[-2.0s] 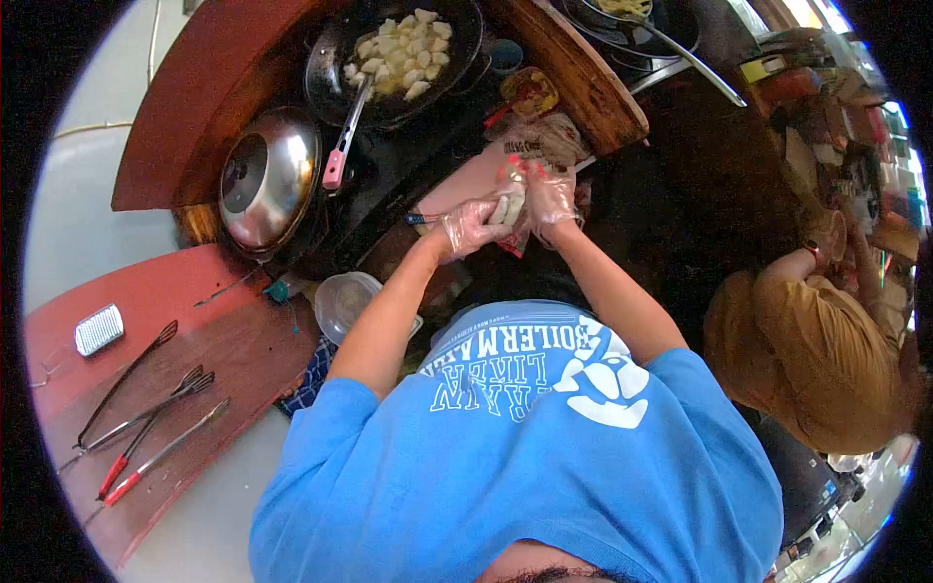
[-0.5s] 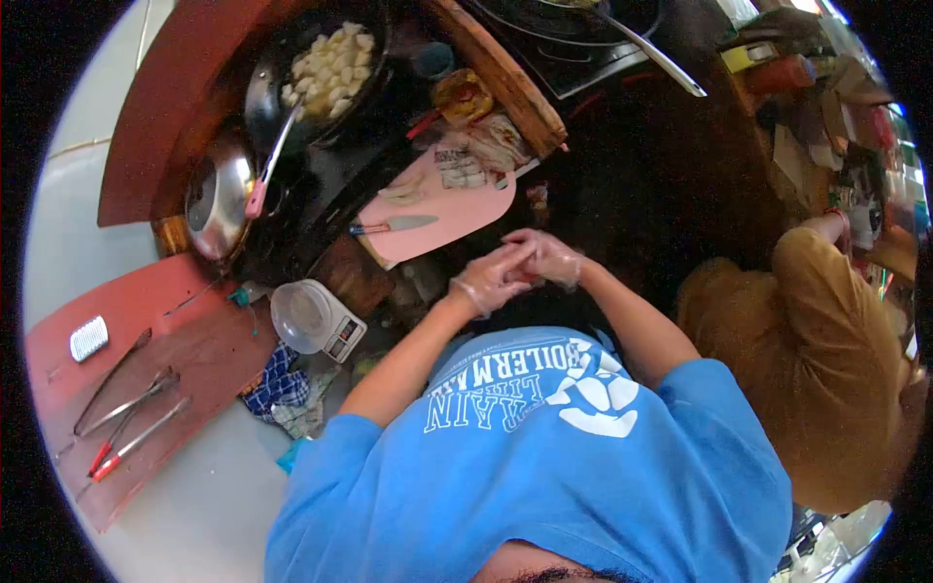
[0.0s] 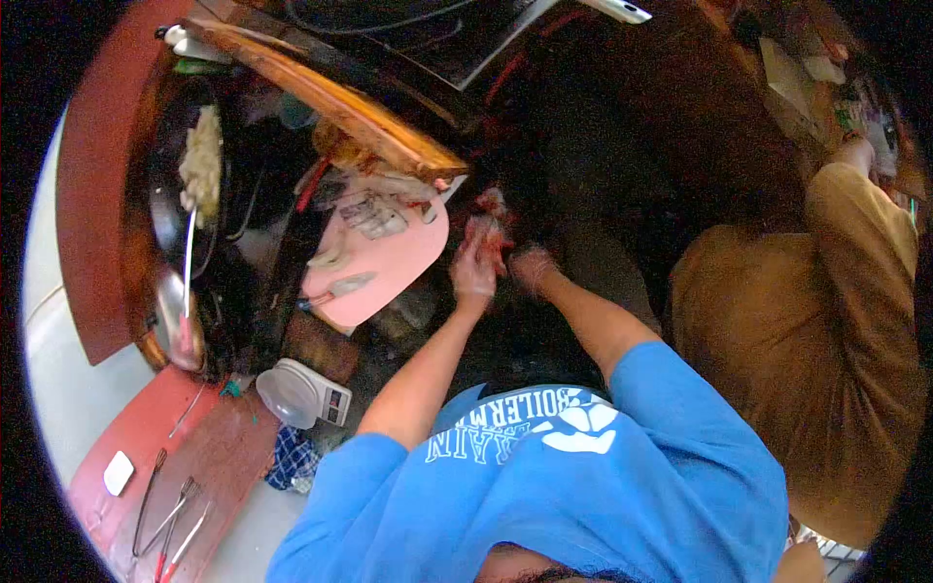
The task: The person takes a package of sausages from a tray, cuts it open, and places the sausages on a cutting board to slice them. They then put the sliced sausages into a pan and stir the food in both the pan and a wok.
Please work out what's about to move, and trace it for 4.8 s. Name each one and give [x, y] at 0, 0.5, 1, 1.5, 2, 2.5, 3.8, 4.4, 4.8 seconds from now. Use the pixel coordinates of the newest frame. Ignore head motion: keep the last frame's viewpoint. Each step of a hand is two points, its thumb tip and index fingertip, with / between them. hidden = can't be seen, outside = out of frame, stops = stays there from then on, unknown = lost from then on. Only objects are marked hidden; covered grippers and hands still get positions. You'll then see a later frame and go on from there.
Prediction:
clear sausage package with red label: hidden hidden hidden hidden [484, 465] [484, 465] [497, 436] [491, 442] [502, 435]
left hand: [489, 243]/[493, 227] [543, 196]/[536, 178] [509, 224]/[503, 200] [470, 327]/[471, 315] [498, 470]/[495, 466] [486, 480]/[482, 483] [478, 456]/[481, 455] [435, 454]/[438, 451] [475, 458]/[477, 457]
right hand: [519, 267]/[510, 254] [557, 300]/[550, 295] [547, 315]/[542, 311] [547, 291]/[545, 277] [520, 237]/[511, 229] [445, 347]/[449, 337] [478, 454]/[480, 454] stops

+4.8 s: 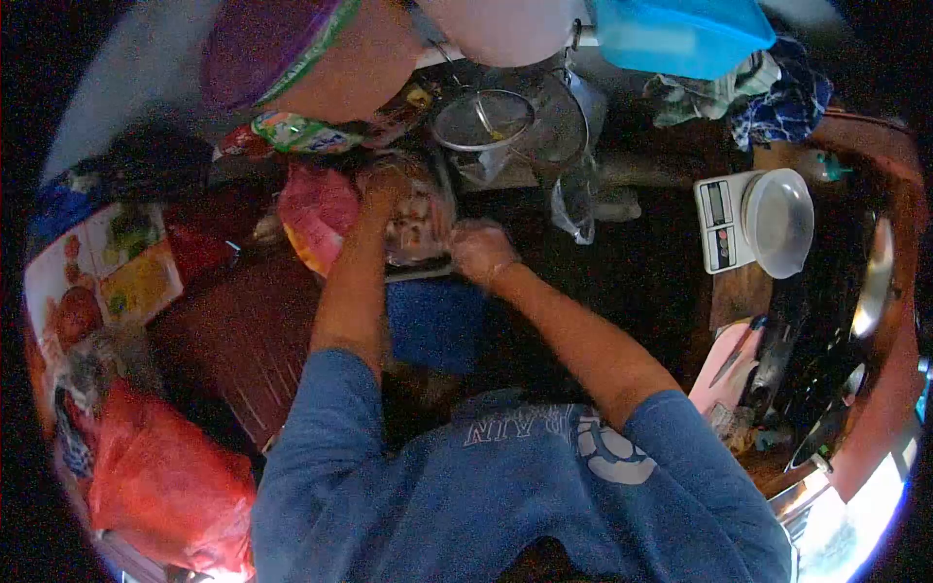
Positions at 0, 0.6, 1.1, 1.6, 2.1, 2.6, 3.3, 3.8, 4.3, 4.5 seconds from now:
small knife with blue and red handle: [733, 354] [733, 354] [733, 354] [733, 357] [733, 343] [765, 345] [368, 225] [405, 167] [404, 194] [463, 249]
clear sausage package with red label: [417, 219] [559, 315] [727, 451] [709, 413] [724, 406] [752, 396] [419, 251] [432, 212] [426, 241] [426, 241]
left hand: [407, 165]/[399, 161] [558, 322]/[571, 306] [721, 475]/[727, 447] [760, 372]/[763, 366] [763, 358]/[762, 349] [764, 414]/[761, 392] [395, 261]/[351, 252] [404, 184]/[398, 188] [403, 235]/[392, 235] [467, 288]/[456, 276]
right hand: [458, 250]/[455, 244] [594, 342]/[573, 293] [742, 470]/[743, 454] [725, 431]/[724, 417] [736, 427]/[734, 416] [768, 418]/[771, 403] [604, 380]/[602, 356] [610, 330]/[616, 318] [610, 362]/[621, 337] [660, 405]/[671, 387]

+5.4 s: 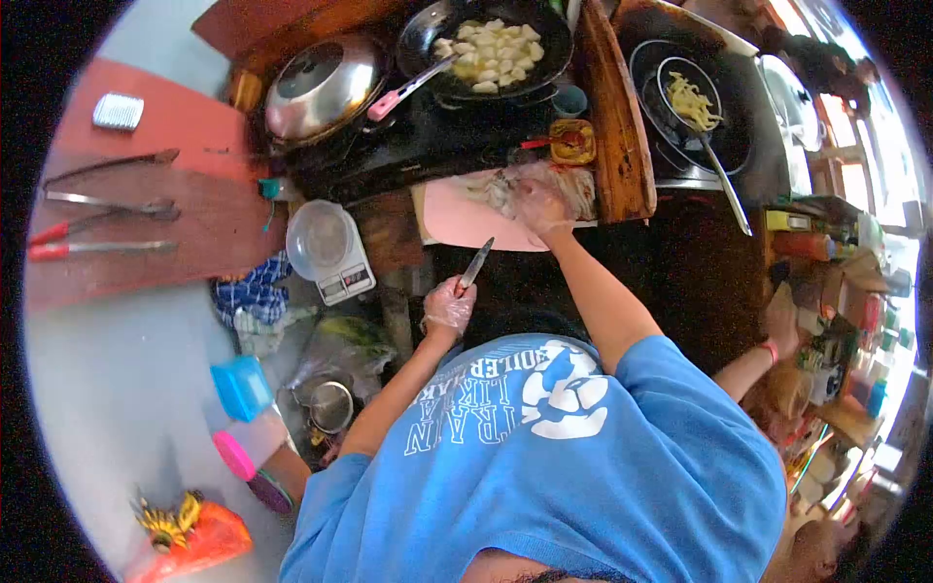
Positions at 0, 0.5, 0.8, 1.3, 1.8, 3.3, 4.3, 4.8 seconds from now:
small knife with blue and red handle: [474, 268] [478, 214] [466, 211] [524, 150] [592, 225] [536, 268] [514, 271] [563, 293]
red and yellow sausage package: [577, 189] [579, 185] [579, 195] [551, 204] [584, 265] [522, 263] [510, 270] [554, 290]
left hand: [473, 284]/[465, 279] [466, 230]/[462, 225] [465, 218]/[462, 214] [541, 182]/[537, 183] [579, 238]/[560, 236] [512, 265]/[500, 255] [497, 274]/[488, 270] [543, 298]/[532, 291]
right hand: [516, 193]/[521, 180] [563, 187]/[578, 175] [577, 188]/[589, 181] [556, 214]/[545, 197] [663, 247]/[641, 250] [653, 174]/[664, 177] [685, 203]/[679, 202] [673, 199]/[675, 199]

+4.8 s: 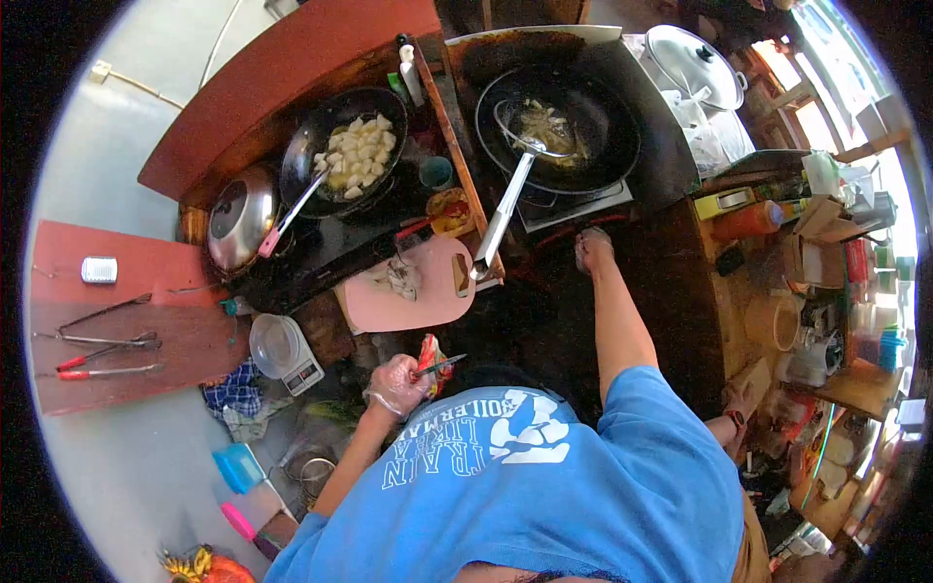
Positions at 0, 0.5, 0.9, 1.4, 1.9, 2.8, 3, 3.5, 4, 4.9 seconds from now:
small knife with blue and red handle: [440, 366] [407, 374] [298, 344] [282, 347] [282, 335] [322, 307] [323, 311] [308, 322] stops
red and yellow sausage package: [433, 364] [414, 369] [368, 365] [338, 358] [371, 326] [400, 302] [409, 302] [408, 306] [404, 344] [412, 335]
left hand: [425, 373]/[414, 370] [406, 377]/[396, 371] [340, 348]/[345, 352] [310, 347]/[304, 338] [298, 342]/[299, 322] [346, 302]/[351, 281] [345, 307]/[353, 286] [351, 309]/[355, 291] [371, 333]/[382, 309] [368, 313]/[369, 303]
right hand: [583, 227]/[582, 227] [481, 350]/[493, 354] [358, 364]/[359, 353] [328, 326]/[338, 330] [359, 297]/[372, 298] [408, 265]/[410, 264] [420, 266]/[421, 268] [413, 270]/[415, 271] [389, 297]/[395, 302] [386, 315]/[390, 314]

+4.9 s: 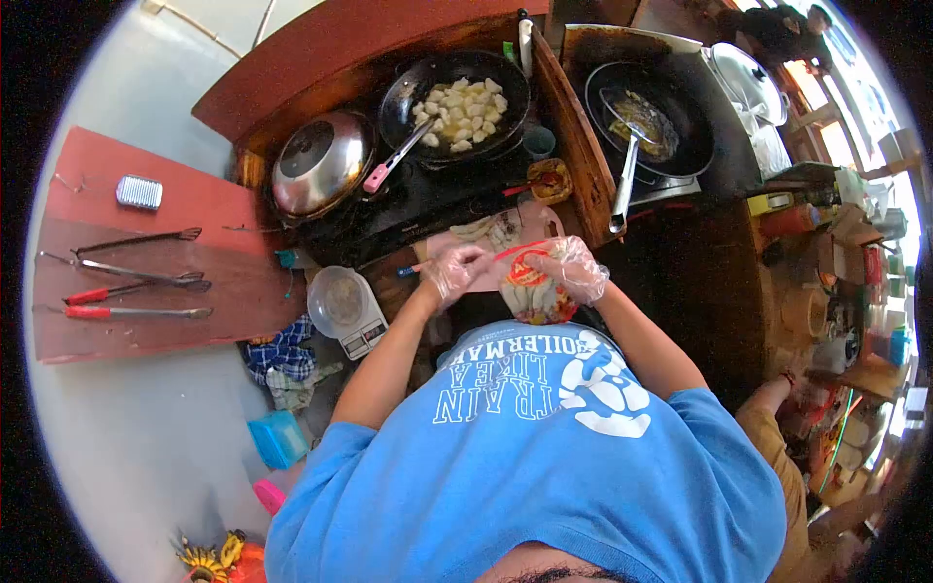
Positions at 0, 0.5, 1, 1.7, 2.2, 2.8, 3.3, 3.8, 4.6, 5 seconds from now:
small knife with blue and red handle: [417, 268] [444, 257] [452, 248] [432, 252] [420, 267] [420, 267] [425, 263] [431, 259] [464, 288] [463, 277]
red and yellow sausage package: [536, 284] [547, 264] [487, 261] [488, 244] [492, 281] [538, 292] [564, 275] [551, 226] stops
handful of pale sausages: hidden hidden hidden hidden hidden hidden [465, 248] [482, 247] [487, 256] [480, 264]
left hand: [482, 262]/[478, 254] [436, 269]/[440, 254] [436, 261]/[457, 242] [441, 259]/[454, 244] [484, 268]/[488, 245] [515, 303]/[515, 295] [467, 248]/[467, 243] [462, 257]/[458, 241] [452, 297]/[449, 298] [456, 291]/[458, 271]
right hand: [530, 255]/[526, 258] [562, 232]/[558, 236] [507, 234]/[500, 225] [533, 206]/[522, 216] [511, 235]/[511, 244] [534, 254]/[527, 260] [568, 250]/[551, 253] [553, 244]/[557, 239] [487, 268]/[499, 241] [494, 277]/[502, 267]

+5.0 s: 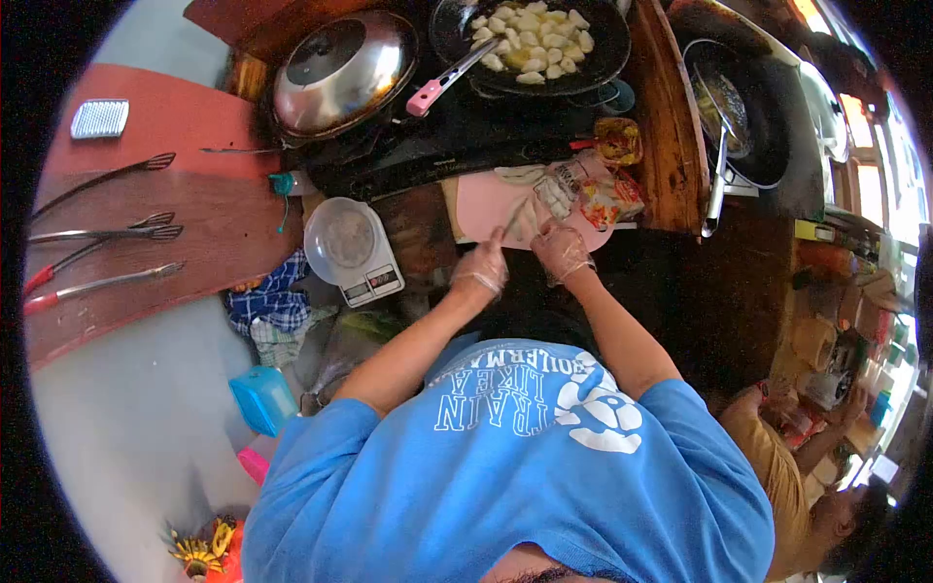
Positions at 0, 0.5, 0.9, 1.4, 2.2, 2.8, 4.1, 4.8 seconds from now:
small knife with blue and red handle: [504, 233] [510, 223] [519, 227] [523, 229] [526, 223] [530, 250] [512, 225] [517, 221]
handful of pale sausages: [523, 220] [517, 209] [518, 209] [512, 209] [508, 210] [504, 208] stops
left hand: [494, 249]/[497, 224] [505, 247]/[510, 207] [512, 247]/[514, 217] [515, 249]/[516, 225] [520, 242]/[519, 227] [520, 265]/[524, 240] [506, 249]/[508, 225] [508, 246]/[508, 220]
right hand: [538, 238]/[547, 227] [545, 238]/[542, 234] [548, 243]/[541, 238] [544, 246]/[539, 241] [536, 236]/[535, 229] [539, 196]/[548, 189] [528, 238]/[536, 244] [527, 229]/[529, 234]

